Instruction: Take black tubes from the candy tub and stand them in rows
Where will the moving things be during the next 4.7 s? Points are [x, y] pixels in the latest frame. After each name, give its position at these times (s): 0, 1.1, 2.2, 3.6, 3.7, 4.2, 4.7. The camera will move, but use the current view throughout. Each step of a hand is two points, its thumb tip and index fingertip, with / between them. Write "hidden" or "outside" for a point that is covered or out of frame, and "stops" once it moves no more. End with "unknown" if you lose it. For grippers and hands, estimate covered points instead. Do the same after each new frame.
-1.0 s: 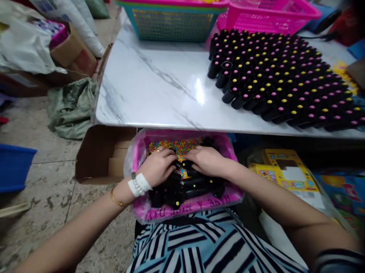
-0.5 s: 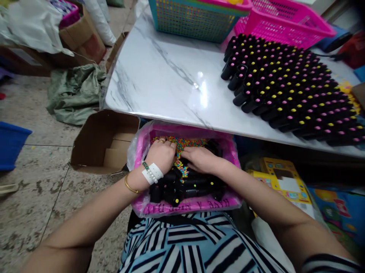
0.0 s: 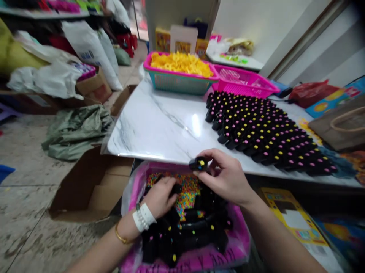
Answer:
black tube with yellow dot: [199, 163] [190, 120] stops
black tube with yellow dot: hidden [187, 180] [186, 198] [182, 199] [185, 198] [196, 130] [200, 126]
black tube with yellow dot: [176, 189] [175, 187] [166, 180] [170, 183] stops
left hand: [174, 193]/[179, 184] [172, 182]/[168, 177] [161, 185]/[168, 176] [166, 188]/[173, 179] stops
right hand: [199, 170]/[197, 160] [183, 184]/[180, 177] [190, 202]/[185, 191] [190, 207]/[181, 194] [191, 203]/[185, 189] [192, 146]/[196, 151] [173, 135]/[180, 113]

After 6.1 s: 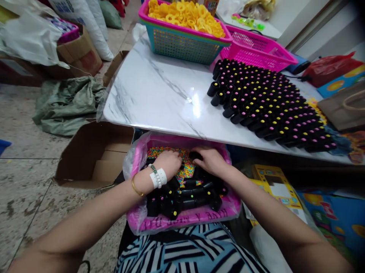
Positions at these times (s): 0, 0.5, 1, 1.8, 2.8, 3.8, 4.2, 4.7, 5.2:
black tube with yellow dot: [195, 155] [191, 158] [187, 162] [193, 164] [207, 119] [205, 111] stops
black tube with pink dot: hidden hidden hidden hidden hidden hidden [190, 171] [199, 165] [195, 165]
black tube with yellow dot: hidden hidden [170, 153] [173, 155] [174, 156] [172, 161] stops
left hand: [179, 164]/[180, 165] [170, 161]/[169, 156] [168, 157]/[170, 148] [170, 160]/[175, 152] [173, 160]/[176, 152] [173, 160]/[169, 157] [173, 168]/[174, 157] [169, 165]/[171, 158] [169, 165]/[171, 157]
right hand: [195, 160]/[190, 152] [187, 161]/[179, 157] [187, 168]/[181, 156] [198, 166]/[190, 160] [204, 122]/[208, 115] [181, 172]/[177, 170] [190, 176]/[185, 166] [201, 167]/[193, 157] [184, 175]/[178, 172]

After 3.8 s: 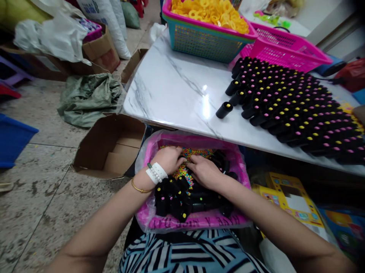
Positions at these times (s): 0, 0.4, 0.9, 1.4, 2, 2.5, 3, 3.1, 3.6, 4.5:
black tube with pink dot: hidden [204, 170] [216, 164] [209, 165] [203, 165] [217, 162] [220, 168] [219, 166] [233, 151] [235, 153]
left hand: [184, 158]/[180, 154] [184, 166]/[185, 154] [179, 162]/[182, 155] [180, 162]/[183, 154] [181, 162]/[184, 155] [182, 163]/[185, 156] [182, 163]/[185, 156] [182, 163]/[186, 155] [182, 159]/[187, 152] [185, 161]/[189, 156]
right hand: [192, 170]/[188, 168] [204, 175]/[199, 165] [216, 166]/[208, 156] [195, 174]/[188, 170] [207, 168]/[198, 161] [214, 169]/[212, 158] [216, 173]/[213, 162] [216, 173]/[214, 161] [235, 154]/[230, 142] [242, 157]/[236, 144]

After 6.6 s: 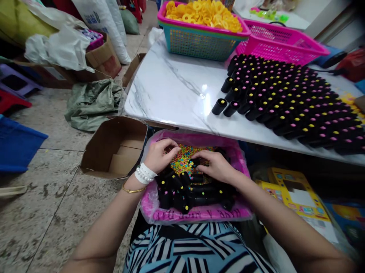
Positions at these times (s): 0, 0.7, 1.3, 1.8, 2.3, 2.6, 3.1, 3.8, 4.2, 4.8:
black tube with yellow dot: [196, 162] [237, 121] [231, 117] stops
black tube with pink dot: hidden hidden [214, 169] [191, 161] [188, 163] [194, 163] [245, 124] [240, 120] stops
black tube with pink dot: hidden hidden hidden hidden hidden hidden hidden hidden [178, 162] [187, 162]
left hand: [179, 149]/[177, 150] [174, 160]/[169, 158] [168, 167]/[169, 162] [189, 165]/[187, 157] [182, 155]/[179, 152] [182, 155]/[180, 154] [169, 158]/[169, 155] [169, 163]/[174, 161] [165, 166]/[174, 159] [170, 164]/[171, 163]
right hand: [199, 166]/[192, 160] [235, 125]/[240, 119] [205, 166]/[201, 166] [194, 164]/[190, 156] [190, 167]/[183, 159] [198, 166]/[191, 158] [242, 129]/[251, 123] [186, 162]/[181, 159] [181, 166]/[177, 162] [189, 165]/[183, 161]

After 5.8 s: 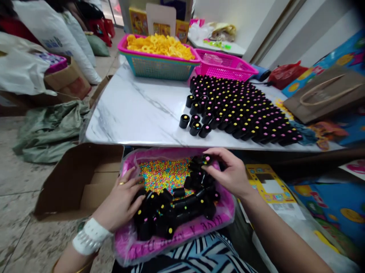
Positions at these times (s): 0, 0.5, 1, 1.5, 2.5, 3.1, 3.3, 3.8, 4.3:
black tube with pink dot: [208, 159] [214, 133] [214, 133] [214, 133] [214, 133] [214, 133] [214, 133] [214, 133] [210, 129]
black tube with yellow dot: hidden hidden [170, 176] [168, 178] [184, 182] [188, 182] [189, 179] [213, 160] [213, 138]
left hand: [144, 194]/[147, 188] [150, 182]/[149, 177] [159, 187]/[158, 174] [150, 180]/[150, 176] [155, 180]/[155, 176] [152, 179]/[152, 176] [154, 178]/[153, 176] [156, 169]/[155, 162] [194, 136]/[182, 107]
right hand: [207, 164]/[206, 154] [222, 144]/[221, 142] [171, 177]/[171, 172] [174, 179]/[166, 174] [189, 186]/[181, 179] [194, 186]/[189, 178] [195, 185]/[190, 177] [210, 165]/[212, 156] [213, 145]/[212, 135]

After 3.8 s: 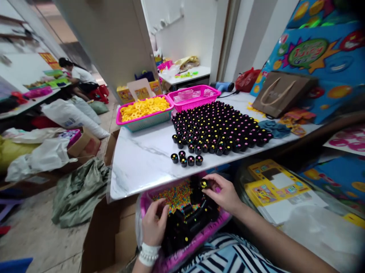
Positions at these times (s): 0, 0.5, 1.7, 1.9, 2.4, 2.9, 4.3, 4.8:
black tube with yellow dot: [175, 159] [173, 156] [159, 145] [160, 139] [157, 138] [157, 138] hidden hidden
black tube with pink dot: [182, 155] [181, 154] [166, 141] [166, 137] [161, 134] [161, 134] hidden hidden
black tube with yellow dot: [204, 184] [200, 165] [172, 153] [165, 152] [166, 151] [169, 148] hidden hidden
left hand: [166, 204]/[164, 198] [187, 167]/[171, 148] [166, 150]/[160, 139] [165, 144]/[161, 134] [169, 156]/[165, 151] [161, 150]/[150, 138] [162, 128]/[160, 126] unknown
right hand: [205, 188]/[204, 179] [203, 170]/[200, 162] [172, 159]/[175, 157] [168, 155]/[173, 153] [173, 154]/[173, 152] [175, 155]/[172, 153] [169, 156]/[168, 150] [169, 157]/[169, 150]

